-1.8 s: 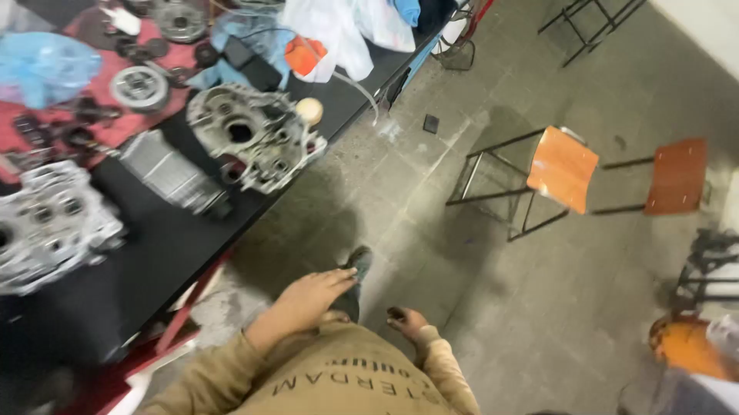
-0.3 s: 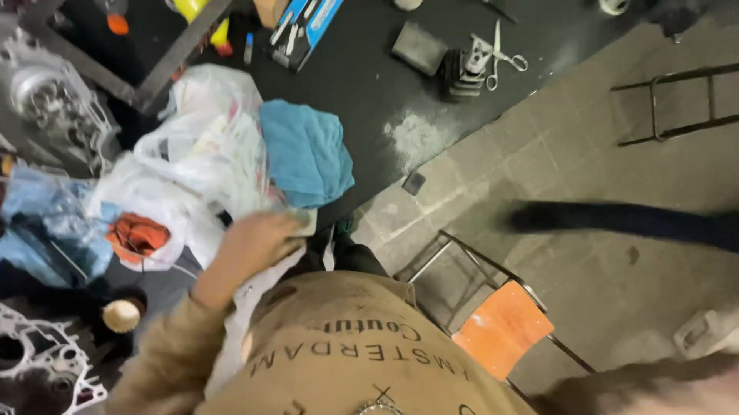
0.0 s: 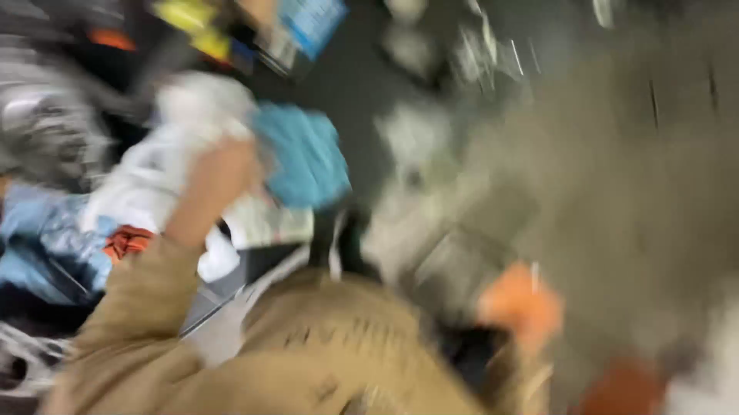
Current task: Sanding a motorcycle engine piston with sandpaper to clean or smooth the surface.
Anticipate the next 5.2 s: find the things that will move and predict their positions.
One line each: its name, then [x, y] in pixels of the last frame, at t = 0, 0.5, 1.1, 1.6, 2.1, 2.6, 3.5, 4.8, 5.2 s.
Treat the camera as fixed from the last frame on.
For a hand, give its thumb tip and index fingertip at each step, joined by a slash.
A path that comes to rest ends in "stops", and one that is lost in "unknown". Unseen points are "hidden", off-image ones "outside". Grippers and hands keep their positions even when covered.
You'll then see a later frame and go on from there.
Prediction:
light blue cloth: [300, 156] [312, 147] [414, 218] [426, 323] [531, 325] [513, 363] outside outside hidden
black cloth: [468, 352] [433, 312] [406, 280] [386, 352] [482, 335] [564, 362] [564, 342] [564, 342] hidden
left hand: [265, 192]/[247, 169] [289, 127]/[266, 110] [452, 215]/[441, 179] [437, 306]/[435, 293] [500, 308]/[503, 283] [487, 345]/[493, 319] outside [474, 117]/[467, 115] [547, 322]/[567, 293]
right hand: [456, 237]/[445, 211] [445, 278]/[442, 262] [413, 328]/[417, 322] outside/[425, 409] outside outside outside [473, 384]/[471, 376] outside/[720, 177]

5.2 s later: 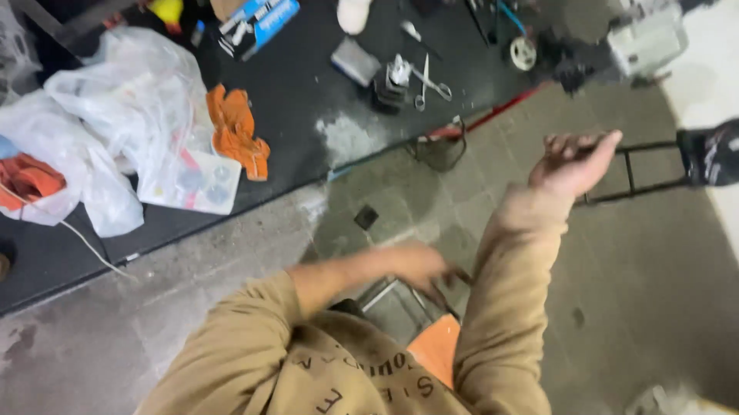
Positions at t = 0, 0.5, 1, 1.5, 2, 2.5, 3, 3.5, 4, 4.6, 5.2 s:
small blue case with translucent lid: [356, 62] [346, 46] [304, 93] [264, 120] [259, 127] [236, 111] [262, 102] [301, 130] [292, 240] [267, 314] [169, 355]
orange rag: [238, 131] [238, 131] [238, 131] [238, 131] [238, 131] [238, 131] [238, 131] [238, 131] [238, 131] [240, 122] [295, 105]
left hand: [443, 310]/[467, 285] [430, 236]/[432, 227] [273, 103]/[304, 107] [244, 122]/[275, 102] [221, 131]/[256, 109] [199, 120]/[231, 92] [217, 95]/[258, 79] [299, 119]/[302, 118] [284, 226]/[283, 223] [258, 325]/[258, 320] [150, 366]/[148, 355]
right hand: [620, 138]/[585, 150] [339, 59]/[345, 30] [316, 110]/[297, 62] [285, 125]/[265, 97] [214, 31]/[201, 17] [243, 62]/[233, 48] [281, 22]/[271, 16] [316, 133]/[313, 104] [371, 173]/[365, 172] [246, 158]/[226, 117] outside

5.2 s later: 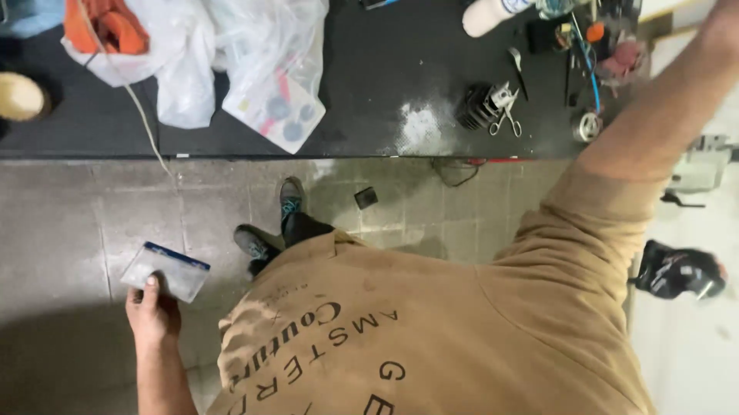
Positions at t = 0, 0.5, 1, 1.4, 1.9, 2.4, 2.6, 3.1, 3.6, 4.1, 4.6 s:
small blue case with translucent lid: [166, 272] [187, 264] [198, 269] [200, 273] [342, 94] [342, 54] [335, 58] stops
orange rag: [400, 86] [450, 96] [430, 78] [417, 66] [436, 69] [441, 132] [434, 141] [467, 172] [558, 170] [564, 199] [563, 191]
finned engine cylinder with piston: [483, 105] [483, 105] [483, 105] [483, 105] [483, 105] [483, 105] [483, 105] [483, 105] [483, 105] [500, 110] [577, 80]
left hand: [155, 280]/[152, 267] [177, 258]/[177, 249] [193, 265]/[192, 255] [195, 268]/[192, 260] [352, 88]/[339, 60] [360, 79]/[364, 44] [357, 155]/[359, 153] [342, 188]/[347, 197] [504, 147]/[490, 103] [508, 127]/[502, 101] [570, 98]/[580, 68]
right hand: [561, 4]/outside [463, 76]/[475, 60] unknown

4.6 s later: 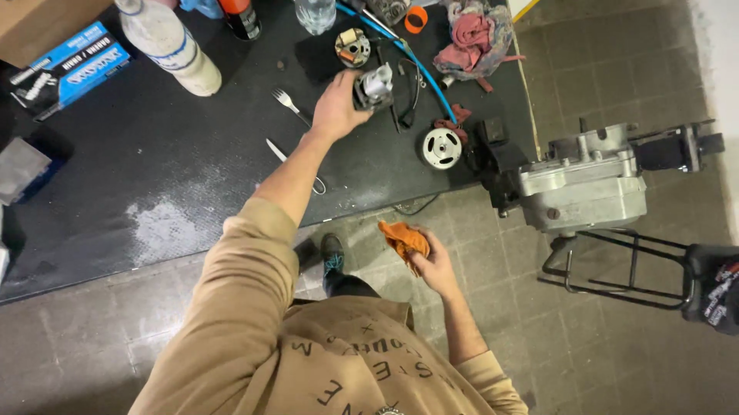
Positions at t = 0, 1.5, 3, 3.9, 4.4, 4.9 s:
orange rag: [404, 241] [370, 155] [213, 162] [177, 178] [137, 217] [136, 267]
metal scissors: [294, 166] [295, 166] [319, 115] stops
fork with dark handle: [292, 107] [234, 121] [294, 110] stops
left hand: [369, 116]/[359, 75] [268, 169]/[267, 156] [241, 272]/[263, 270] [213, 246]/[236, 241] [179, 251]/[209, 242] [175, 254]/[207, 245]
right hand: [413, 253]/[412, 230] [375, 184]/[378, 156] [239, 176]/[223, 156] [204, 181]/[190, 159] [158, 206]/[133, 198] [150, 248]/[113, 259]

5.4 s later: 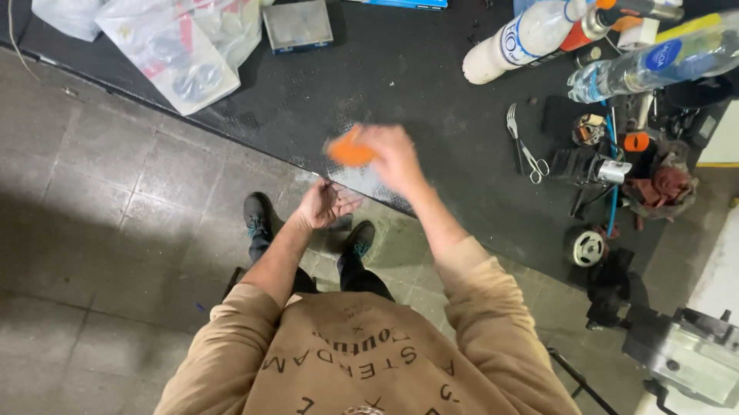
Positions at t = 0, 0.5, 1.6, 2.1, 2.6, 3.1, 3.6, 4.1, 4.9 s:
orange rag: [350, 150] [399, 142] [357, 142] [318, 197] [351, 143] [399, 154] [379, 197] [418, 113] [250, 180]
left hand: [329, 173]/[353, 180] [331, 181]/[352, 184] [323, 172]/[342, 175] [318, 176]/[337, 176] [320, 177]/[338, 180] [331, 174]/[350, 180] [344, 186]/[364, 189] [315, 177]/[327, 177] [173, 200]/[192, 179]
right hand: [369, 161]/[352, 147] [405, 164]/[398, 141] [366, 172]/[361, 145] [342, 189]/[337, 174] [365, 166]/[357, 148] [415, 161]/[413, 147] [404, 220]/[407, 204] [415, 142]/[415, 121] [258, 190]/[245, 170]

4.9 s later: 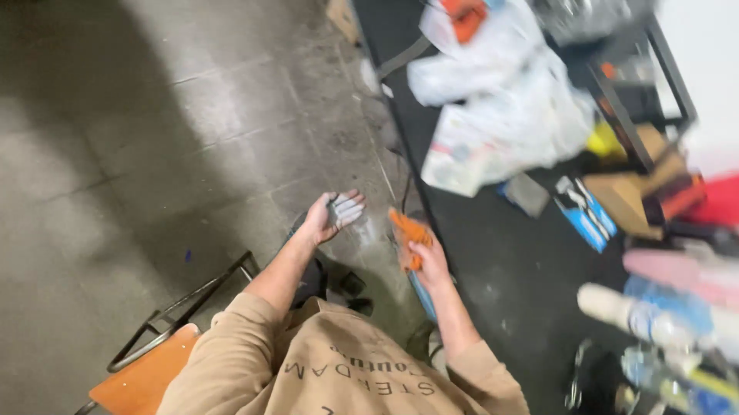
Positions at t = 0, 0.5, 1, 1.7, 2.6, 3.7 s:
orange rag: [410, 235] [373, 191] [341, 152] [324, 98] outside outside
left hand: [337, 195]/[358, 192] [239, 78]/[266, 68] outside [313, 2]/[335, 21] outside outside
right hand: [411, 247]/[411, 225] [374, 196]/[370, 182] [345, 154]/[346, 145] [321, 87]/[327, 99] outside outside

